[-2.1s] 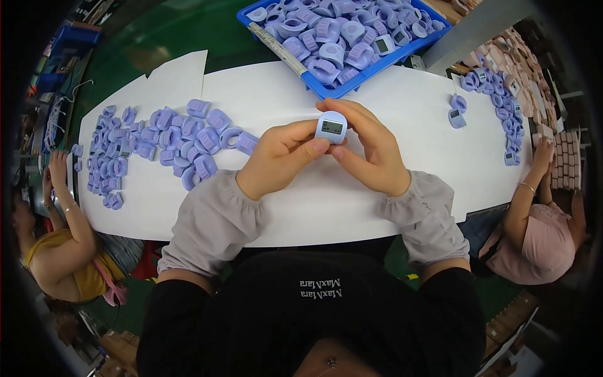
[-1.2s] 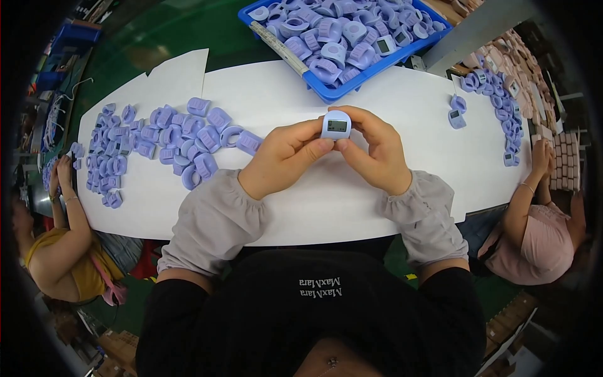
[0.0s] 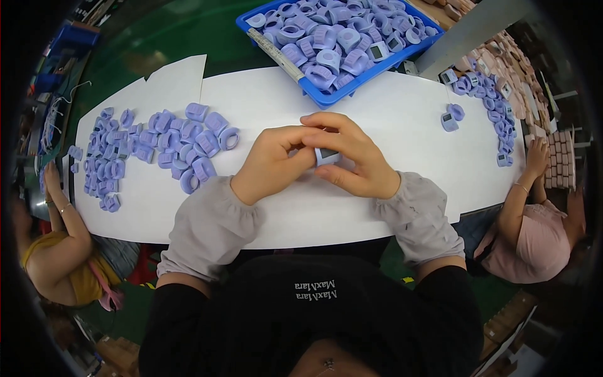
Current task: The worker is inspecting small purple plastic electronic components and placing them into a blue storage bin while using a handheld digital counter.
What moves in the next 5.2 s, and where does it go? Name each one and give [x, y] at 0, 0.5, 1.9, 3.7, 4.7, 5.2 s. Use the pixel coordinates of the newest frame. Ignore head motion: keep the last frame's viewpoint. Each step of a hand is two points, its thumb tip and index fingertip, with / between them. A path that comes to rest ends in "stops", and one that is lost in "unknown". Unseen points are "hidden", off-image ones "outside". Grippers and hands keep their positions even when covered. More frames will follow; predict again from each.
purple ring-shaped digital counter: [326, 155] [326, 145] [329, 131] stops
left hand: [309, 153]/[326, 143] [308, 139]/[319, 124] [319, 148]/[333, 134] stops
right hand: [319, 175]/[304, 137] [319, 171]/[312, 131] [336, 152]/[327, 110] unknown

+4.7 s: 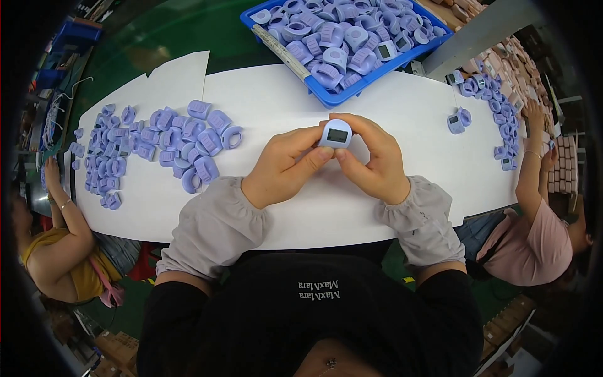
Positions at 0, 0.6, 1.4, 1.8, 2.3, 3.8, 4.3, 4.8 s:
purple ring-shaped digital counter: [336, 135] [336, 134] [338, 134] [339, 134] [407, 87] [461, 100] stops
purple ring-shaped digital counter: [232, 138] [232, 138] [232, 138] [232, 138] hidden [335, 133] [332, 125] [332, 129]
left hand: [326, 151]/[337, 139] [326, 150]/[338, 138] [323, 149]/[340, 138] [323, 146]/[341, 136] [275, 122]/[258, 126] [318, 141]/[329, 130] [326, 140]/[335, 121] [325, 144]/[339, 126]

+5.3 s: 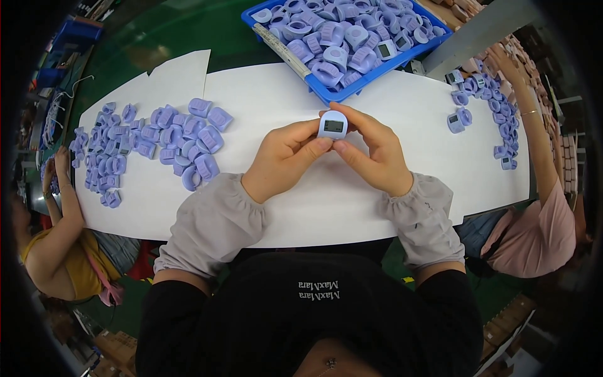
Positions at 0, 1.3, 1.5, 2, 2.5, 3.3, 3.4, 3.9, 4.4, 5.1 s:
purple ring-shaped digital counter: [333, 125] [337, 127] [338, 126] [464, 97] [469, 87] stops
purple ring-shaped digital counter: [220, 118] [220, 118] [220, 118] [220, 119] [326, 138] [328, 119] [331, 128] stops
left hand: [328, 143]/[339, 122] [324, 138]/[339, 127] [326, 137]/[341, 127] [208, 120]/[212, 107] [315, 131]/[322, 120] [322, 133]/[335, 121] [321, 136]/[334, 126] [320, 141]/[334, 130] stops
right hand: [339, 146]/[333, 105] [336, 146]/[334, 108] [337, 146]/[336, 110] [448, 88]/[473, 79] [322, 159]/[318, 116] [330, 146]/[341, 112] [331, 148]/[333, 108] [331, 151]/[325, 109] [332, 151]/[327, 108] [340, 148]/[332, 114]

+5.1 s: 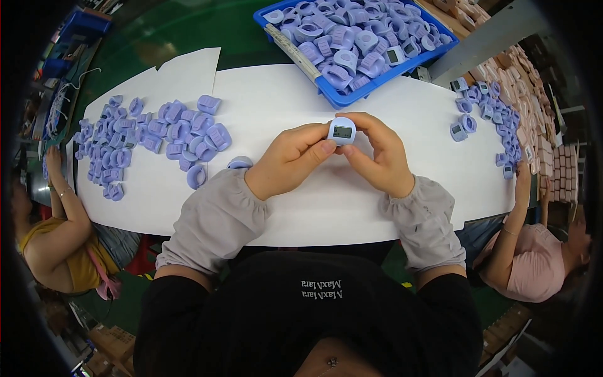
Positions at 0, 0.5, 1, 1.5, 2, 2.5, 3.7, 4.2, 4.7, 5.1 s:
purple ring-shaped digital counter: [342, 131] [345, 133] outside stops
purple ring-shaped digital counter: [240, 163] [240, 163] [240, 163] [240, 163] [240, 163] [240, 163] [240, 163] [240, 163] [240, 163] [286, 147]
left hand: [329, 145]/[345, 133] [335, 150]/[348, 140] [326, 207]/[340, 181] outside unknown
right hand: [347, 150]/[340, 116] [350, 150]/[342, 119] [410, 26]/[424, 2] [405, 82]/[414, 60] [417, 95]/[428, 69] unknown

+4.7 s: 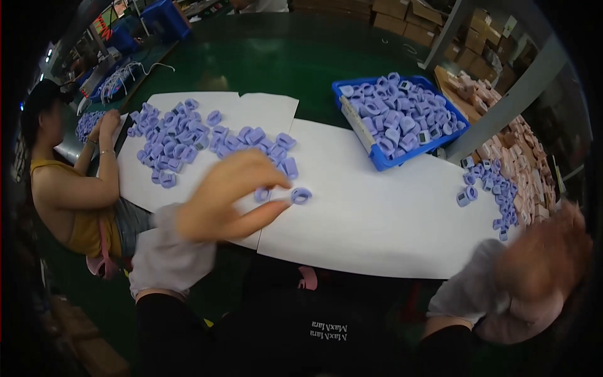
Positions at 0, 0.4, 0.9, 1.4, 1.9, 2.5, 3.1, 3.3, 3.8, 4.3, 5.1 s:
purple ring-shaped digital counter: [301, 196] [336, 191] [375, 179] [374, 182] [374, 182] [374, 183] [376, 183] [376, 184] [376, 183] [397, 188] [462, 161]
purple ring-shaped digital counter: [285, 141] [285, 141] [285, 141] [285, 141] [285, 141] [285, 141] [285, 141] [285, 141] [285, 141] [285, 141] [355, 178]
left hand: [270, 217]/[272, 192] [330, 199]/[331, 185] [366, 188]/[374, 180] [365, 191]/[374, 185] [366, 193]/[372, 188] [366, 195]/[373, 187] [366, 196]/[375, 186] [367, 196]/[376, 187] [367, 196]/[376, 186] [352, 180]/[355, 175] [365, 182]/[363, 180]

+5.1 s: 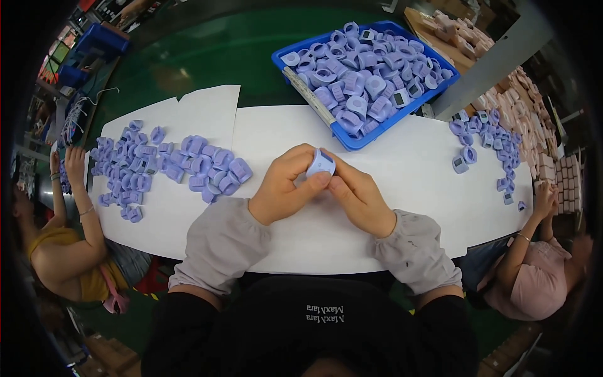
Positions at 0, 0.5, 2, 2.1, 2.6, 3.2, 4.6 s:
purple ring-shaped digital counter: [320, 165] [330, 163] [332, 168] stops
left hand: [327, 177]/[327, 171] [326, 178]/[341, 166] [327, 183]/[342, 170] [328, 183]/[343, 171] [327, 185]/[342, 172] [327, 186]/[342, 175] [329, 188]/[344, 176]
right hand: [330, 181]/[320, 157] [339, 182]/[333, 147] [338, 185]/[331, 154] stops

